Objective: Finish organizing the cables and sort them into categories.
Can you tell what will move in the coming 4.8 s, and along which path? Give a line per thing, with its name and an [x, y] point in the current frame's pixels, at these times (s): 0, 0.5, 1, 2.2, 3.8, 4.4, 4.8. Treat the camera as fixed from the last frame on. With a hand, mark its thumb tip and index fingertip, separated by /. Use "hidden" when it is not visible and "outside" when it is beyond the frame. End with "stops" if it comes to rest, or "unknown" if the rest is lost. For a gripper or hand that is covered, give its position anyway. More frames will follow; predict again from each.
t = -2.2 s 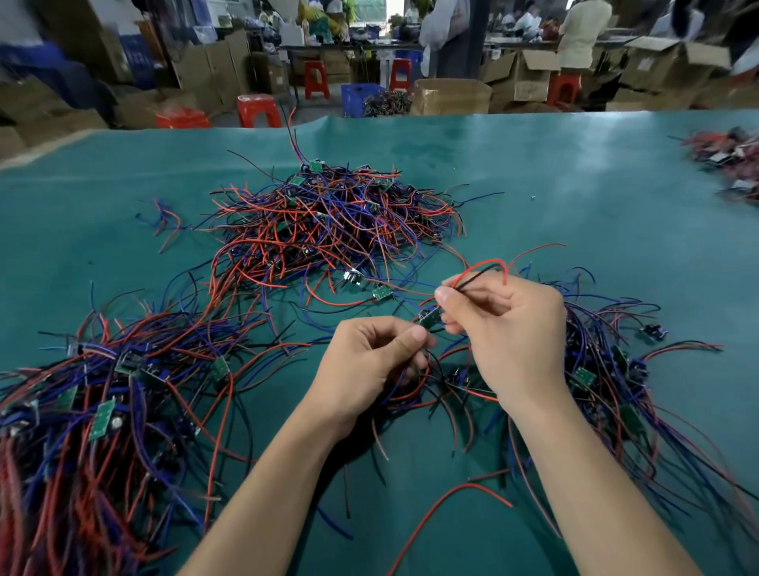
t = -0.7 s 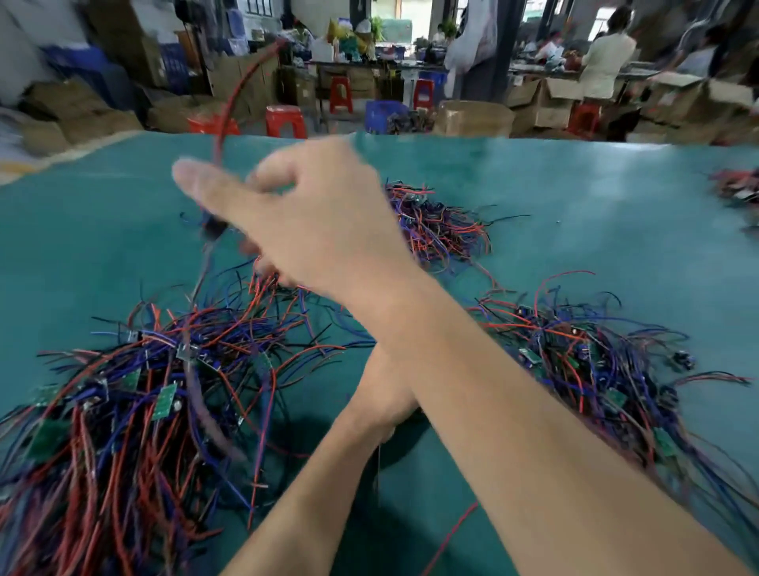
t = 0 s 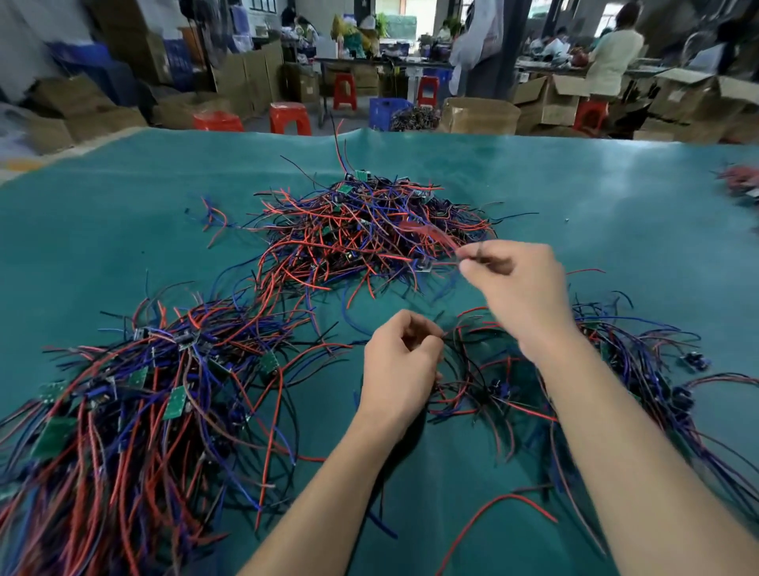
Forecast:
small circuit board with colored wires: [477, 258] [553, 259] [532, 284] [471, 333] hidden hidden hidden
small circuit board with colored wires: [445, 309] [445, 309] [445, 309] [445, 309] hidden [430, 284] [462, 313]
left hand: [432, 345]/[440, 339] [443, 339]/[452, 332] [445, 311]/[427, 264] [462, 344]/[464, 355] [432, 341]/[438, 338] [436, 354]/[458, 355] [451, 304]/[465, 344]
right hand: [462, 263]/[455, 255] [554, 265]/[564, 256] [527, 278]/[512, 267] [535, 286]/[522, 284] [290, 272]/[299, 284] [433, 293]/[425, 287] [473, 321]/[450, 300]

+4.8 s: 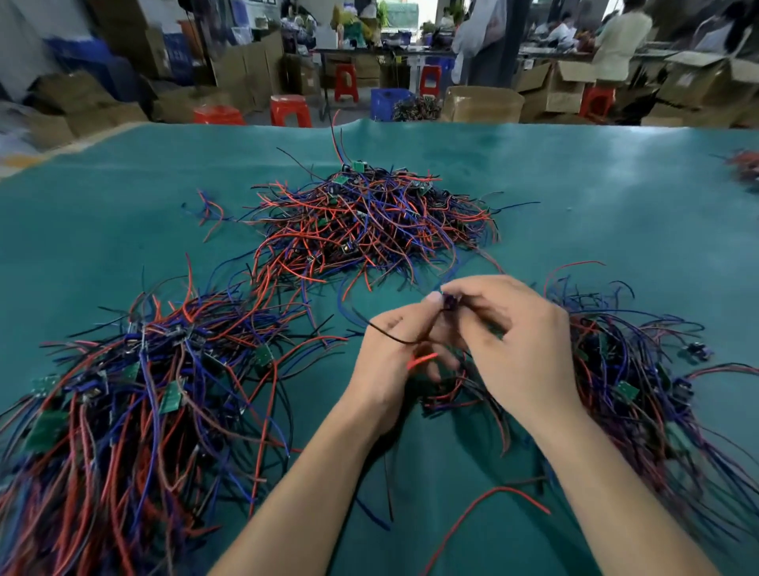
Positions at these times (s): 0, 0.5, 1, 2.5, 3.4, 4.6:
small circuit board with colored wires: [451, 302] [448, 297] [478, 323] [167, 326] hidden hidden
small circuit board with colored wires: hidden hidden hidden hidden [434, 233] [432, 320]
left hand: [446, 294]/[460, 334] [437, 310]/[456, 323] [461, 327]/[471, 355] [441, 344]/[452, 329] [444, 333]/[456, 335] [432, 305]/[450, 307]
right hand: [469, 311]/[445, 289] [486, 306]/[480, 298] [478, 298]/[483, 311] [172, 252]/[264, 292] [447, 230]/[445, 228] [426, 330]/[433, 345]

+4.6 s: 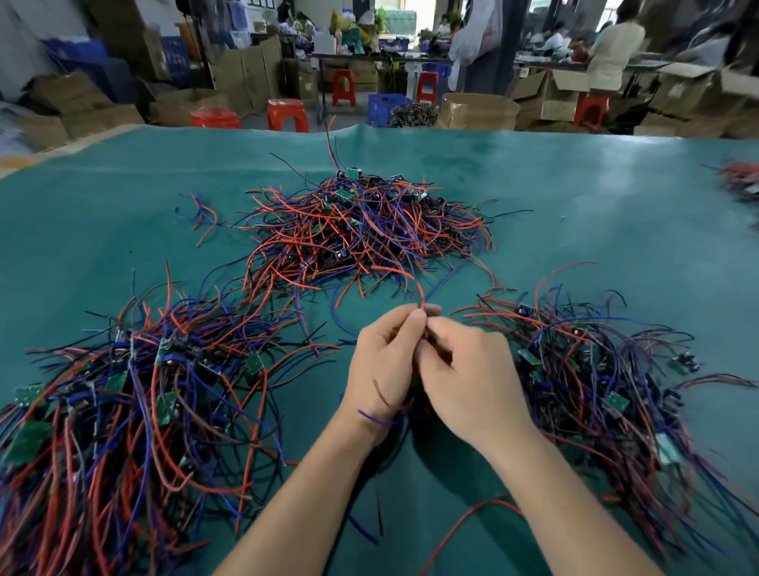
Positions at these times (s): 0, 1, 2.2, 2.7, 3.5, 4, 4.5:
small circuit board with colored wires: [425, 329] [462, 353] [445, 315] [526, 167] [102, 351] stops
small circuit board with colored wires: hidden hidden hidden hidden [374, 256] [431, 306] [459, 303]
left hand: [424, 314]/[442, 316] [482, 354]/[471, 363] [435, 338]/[436, 315] [449, 348]/[459, 355] [442, 348]/[456, 351] [415, 315]/[427, 322] [450, 354]/[459, 345]
right hand: [418, 339]/[425, 355] [558, 269]/[551, 290] [435, 321]/[431, 319] [522, 117]/[513, 131] [367, 249]/[369, 260] [419, 353]/[417, 364] [443, 310]/[456, 286]

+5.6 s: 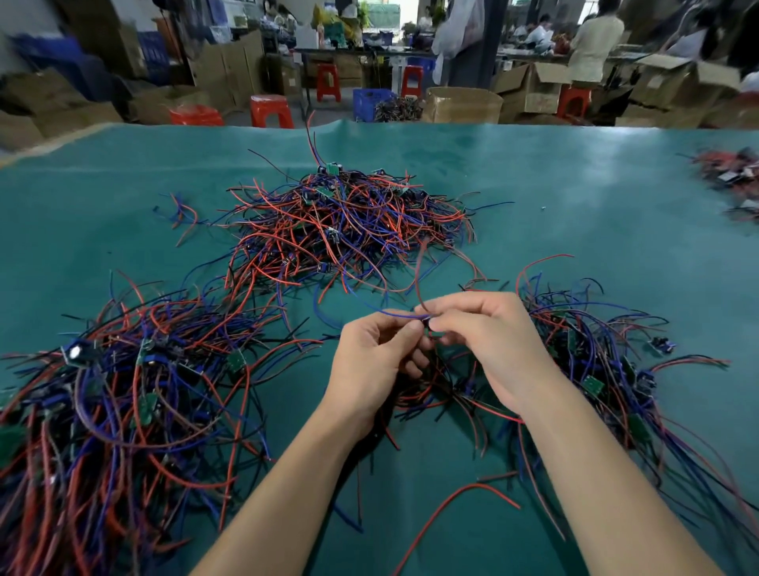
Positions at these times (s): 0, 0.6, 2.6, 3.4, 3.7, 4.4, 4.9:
small circuit board with colored wires: [427, 322] [432, 327] [164, 348] hidden hidden hidden hidden
small circuit board with colored wires: hidden hidden hidden [428, 255] [394, 298] stops
left hand: [418, 327]/[430, 329] [425, 324]/[426, 341] [424, 344]/[427, 333] [412, 331]/[414, 308] [398, 302]/[412, 313] [397, 319]/[412, 324] [392, 298]/[412, 320]
right hand: [429, 324]/[417, 307] [436, 328]/[441, 323] [229, 272]/[256, 268] [462, 247]/[458, 249] [434, 331]/[416, 317] [431, 341]/[427, 355] [424, 333]/[417, 328]

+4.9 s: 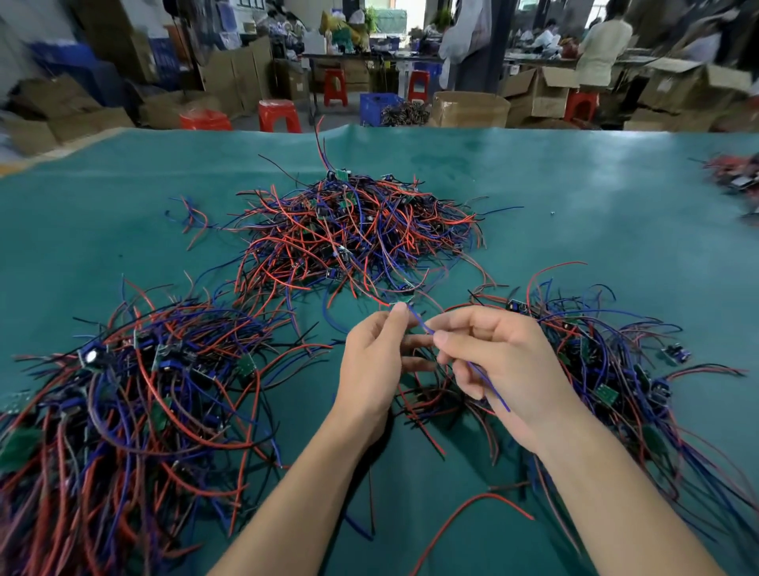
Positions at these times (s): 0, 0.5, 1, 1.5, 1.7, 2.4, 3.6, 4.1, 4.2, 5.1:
small circuit board with colored wires: [403, 309] [429, 318] [512, 297] [449, 329] [450, 330] [429, 314] [177, 358] [177, 358] [177, 358] hidden
small circuit board with colored wires: hidden hidden hidden hidden hidden hidden [354, 272] [360, 231] [380, 208] [418, 316]
left hand: [402, 304]/[422, 326] [435, 321]/[438, 309] [435, 310]/[439, 311] [453, 334]/[455, 356] [450, 345]/[459, 355] [424, 328]/[442, 332] [421, 329]/[426, 323] [414, 332]/[415, 328] [410, 329]/[411, 324] [410, 307]/[425, 323]
right hand: [435, 340]/[428, 335] [433, 338]/[437, 338] [514, 283]/[503, 283] [451, 310]/[450, 316] [459, 308]/[461, 314] [481, 291]/[482, 307] [351, 274]/[360, 269] [378, 241]/[387, 256] [402, 215]/[411, 233] [431, 325]/[445, 331]

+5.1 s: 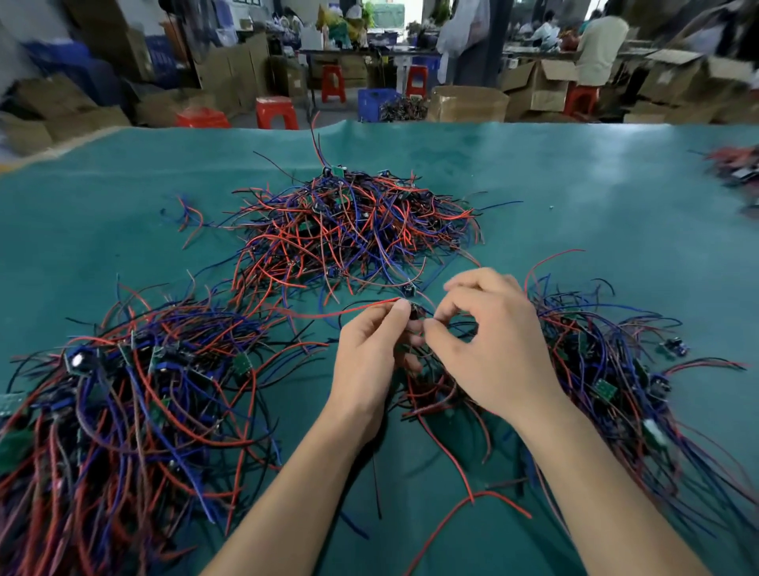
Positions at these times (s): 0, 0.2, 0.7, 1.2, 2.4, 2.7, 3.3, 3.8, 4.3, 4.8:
small circuit board with colored wires: [415, 314] [416, 317] [425, 327] [433, 329] [432, 339] [436, 338] [602, 302] hidden hidden hidden
small circuit board with colored wires: [408, 289] [408, 289] [408, 289] [408, 289] [408, 289] [408, 289] [408, 289] [410, 284] [475, 254] [435, 304]
left hand: [406, 304]/[422, 320] [406, 298]/[419, 331] [422, 314]/[435, 324] [426, 315]/[436, 341] [447, 357]/[442, 316] [449, 354]/[425, 305] [431, 344]/[442, 338] [412, 337]/[420, 326] [408, 315]/[426, 314] [441, 340]/[447, 336]
right hand: [428, 322]/[442, 328] [425, 326]/[434, 335] [426, 315]/[445, 337] [432, 317]/[423, 313] [430, 317]/[441, 325] [424, 334]/[431, 328] [599, 267]/[627, 275] [394, 285]/[415, 280] [480, 251]/[453, 258] [427, 307]/[433, 305]

